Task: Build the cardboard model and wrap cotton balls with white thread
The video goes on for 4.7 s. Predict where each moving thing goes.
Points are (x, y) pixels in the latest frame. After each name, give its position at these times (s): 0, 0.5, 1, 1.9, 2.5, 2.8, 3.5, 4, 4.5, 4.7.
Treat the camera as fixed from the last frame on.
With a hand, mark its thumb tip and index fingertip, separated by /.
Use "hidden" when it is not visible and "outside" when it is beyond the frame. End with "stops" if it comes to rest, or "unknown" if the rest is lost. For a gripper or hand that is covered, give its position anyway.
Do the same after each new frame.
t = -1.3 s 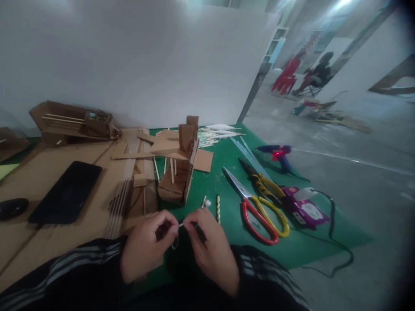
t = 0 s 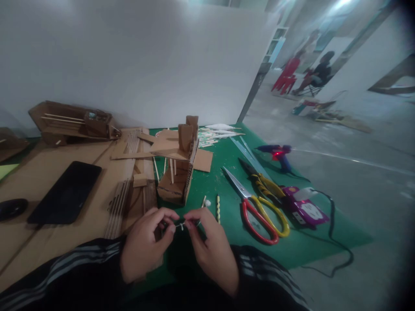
left hand: (172, 225)/(178, 220) (172, 225)/(177, 220) (176, 226)/(182, 223) (175, 225)/(176, 230) (174, 229)/(176, 237) (175, 228)/(176, 236) (174, 236)/(176, 241) (173, 231)/(173, 238) (172, 230)/(172, 236) (173, 234)/(174, 241)
right hand: (191, 221)/(184, 222) (192, 221)/(185, 220) (192, 224)/(184, 227) (187, 224)/(182, 229) (191, 225)/(186, 233) (191, 223)/(187, 232) (190, 227)/(185, 235) (189, 225)/(184, 232) (186, 228)/(181, 234) (187, 229)/(184, 239)

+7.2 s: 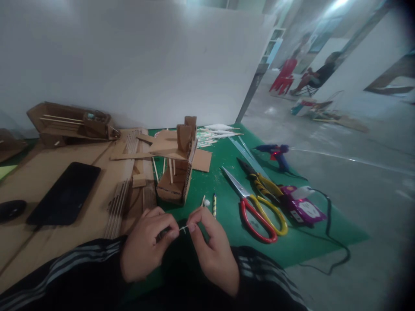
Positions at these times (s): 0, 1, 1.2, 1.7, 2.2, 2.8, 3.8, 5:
white thread wound around a cotton ball: (183, 229) (164, 236) (166, 235) (172, 247) (175, 249) (164, 235) (165, 235) (171, 249)
left hand: (180, 228)/(176, 238) (164, 243)/(169, 229) (163, 237)/(168, 236) (172, 255)/(174, 247) (171, 252)/(170, 240) (165, 241)/(167, 232) (167, 242)/(160, 235) (173, 252)/(178, 241)
right hand: (193, 221)/(192, 232) (202, 213)/(199, 218) (212, 212)/(208, 203) (175, 257)/(171, 238) (177, 255)/(171, 251) (179, 245)/(177, 257) (182, 272)/(178, 284) (176, 241)/(168, 251)

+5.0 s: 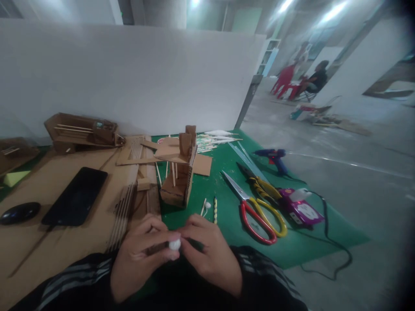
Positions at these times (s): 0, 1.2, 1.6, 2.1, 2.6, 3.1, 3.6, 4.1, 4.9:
white thread wound around a cotton ball: (174, 244) (174, 235) (175, 234) (178, 244) (173, 235) (168, 223) (174, 238) (178, 249) (169, 228)
left hand: (176, 248)/(181, 237) (170, 235)/(175, 225) (171, 236)/(175, 227) (175, 246)/(177, 232) (170, 238)/(179, 230) (169, 222)/(171, 219) (174, 239)/(175, 235) (175, 250)/(176, 233) (168, 231)/(172, 224)
right hand: (179, 237)/(172, 246) (178, 242)/(174, 250) (185, 254)/(178, 258) (181, 231)/(179, 231) (181, 226)/(175, 228) (183, 245)/(177, 255) (188, 238)/(182, 246) (182, 228)/(177, 233) (174, 241)/(170, 246)

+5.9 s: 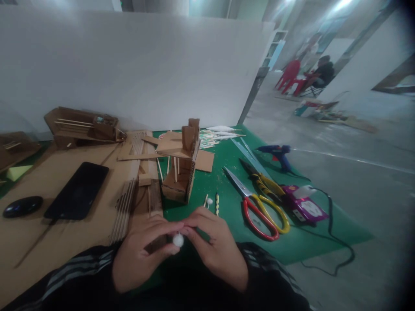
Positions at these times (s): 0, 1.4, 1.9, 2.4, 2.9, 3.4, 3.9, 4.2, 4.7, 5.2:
white thread wound around a cotton ball: (178, 240) (176, 237) (179, 246) (176, 242) (172, 229) (177, 233) (181, 247) (177, 242) (172, 231) (171, 226)
left hand: (176, 245)/(183, 228) (179, 242)/(171, 242) (179, 252)/(173, 249) (178, 247)/(183, 237) (173, 235)/(169, 232) (172, 237)/(174, 238) (178, 249)/(176, 245) (176, 245)/(183, 234) (170, 233)/(176, 228) (171, 232)/(172, 225)
right hand: (184, 227)/(177, 231) (187, 246)/(180, 250) (186, 229)/(178, 234) (181, 230)/(172, 235) (177, 241)/(175, 249) (183, 242)/(180, 247) (185, 232)/(180, 234) (186, 225)/(181, 229) (181, 233)/(177, 237) (177, 245)/(172, 251)

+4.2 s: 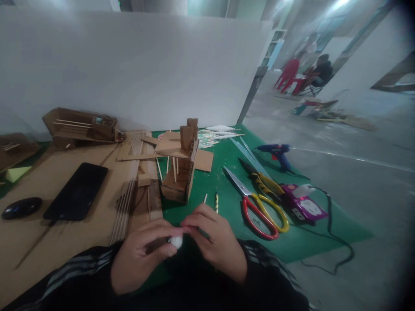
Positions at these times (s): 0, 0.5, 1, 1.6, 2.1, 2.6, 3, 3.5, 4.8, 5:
white thread wound around a cotton ball: (176, 242) (172, 231) (170, 226) (174, 236) (175, 236) (172, 229) (166, 220) (178, 246) (161, 229) (159, 227)
small white cotton ball: (206, 212) (206, 212) (206, 212) hidden hidden hidden hidden hidden (183, 238) (182, 239)
left hand: (175, 245)/(182, 233) (170, 233)/(175, 228) (170, 232)/(171, 225) (176, 239)/(176, 234) (174, 240)/(175, 229) (171, 232)/(174, 224) (169, 225)/(169, 218) (179, 251)/(180, 236) (163, 233)/(165, 226) (163, 231)/(164, 222)
right hand: (185, 225)/(180, 229) (181, 233)/(176, 237) (176, 245)/(171, 251) (186, 229)/(177, 231) (182, 223)/(174, 228) (179, 228)/(175, 236) (185, 250)/(177, 257) (190, 226)/(181, 230) (180, 243)/(173, 219) (227, 232)/(216, 220)

